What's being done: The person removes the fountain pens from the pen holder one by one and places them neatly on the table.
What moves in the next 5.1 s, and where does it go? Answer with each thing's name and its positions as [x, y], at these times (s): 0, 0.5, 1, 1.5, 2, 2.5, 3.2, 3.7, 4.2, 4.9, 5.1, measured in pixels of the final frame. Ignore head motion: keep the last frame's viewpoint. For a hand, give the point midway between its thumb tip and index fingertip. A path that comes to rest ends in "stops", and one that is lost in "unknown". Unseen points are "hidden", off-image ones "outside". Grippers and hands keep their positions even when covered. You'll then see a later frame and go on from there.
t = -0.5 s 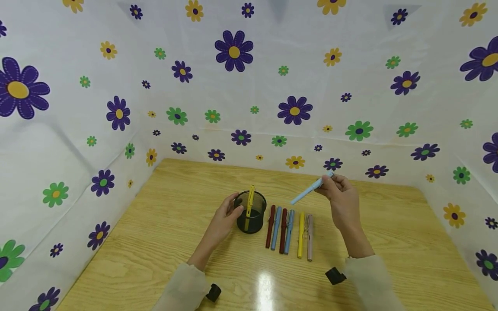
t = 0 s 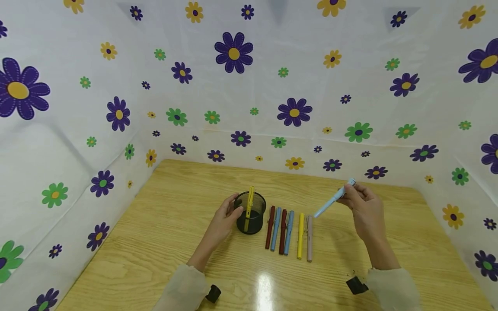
light blue fountain pen: [334, 199] [342, 209] [340, 219] [336, 226] [329, 233] [325, 237] [322, 239] [320, 240] [319, 240] [315, 238] [315, 238]
right hand: [342, 184] [348, 194] [344, 201] [339, 208] [332, 211] [327, 215] [323, 217] [320, 219] [319, 219] [321, 219] [321, 215]

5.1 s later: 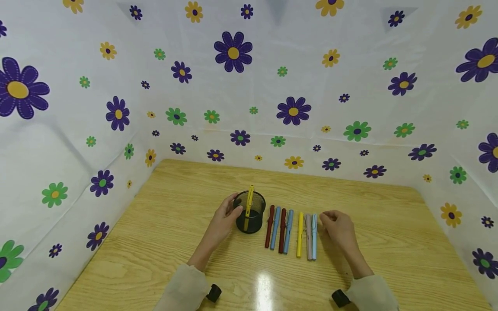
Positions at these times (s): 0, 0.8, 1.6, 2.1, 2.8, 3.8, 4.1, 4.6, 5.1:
yellow fountain pen: [250, 206] [250, 206] [250, 206] [248, 207] [256, 202] [296, 190] [314, 191] [333, 199] [340, 210]
right hand: [321, 214] [291, 196] [261, 188] [250, 190] [263, 184] [310, 179] [326, 184] [344, 191] [349, 199]

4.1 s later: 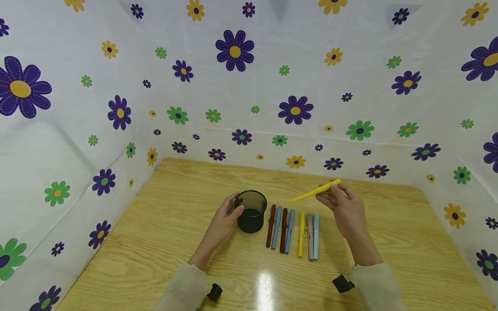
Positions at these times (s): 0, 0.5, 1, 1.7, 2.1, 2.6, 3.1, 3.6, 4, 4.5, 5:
yellow fountain pen: [316, 191] [335, 199] [342, 210] [338, 231] [334, 236] [331, 237] [329, 238] [327, 239] [326, 239] [325, 240] [329, 241]
right hand: [327, 184] [346, 191] [351, 199] [341, 211] [335, 216] [332, 217] [328, 219] [327, 220] [326, 222] [326, 221] [333, 219]

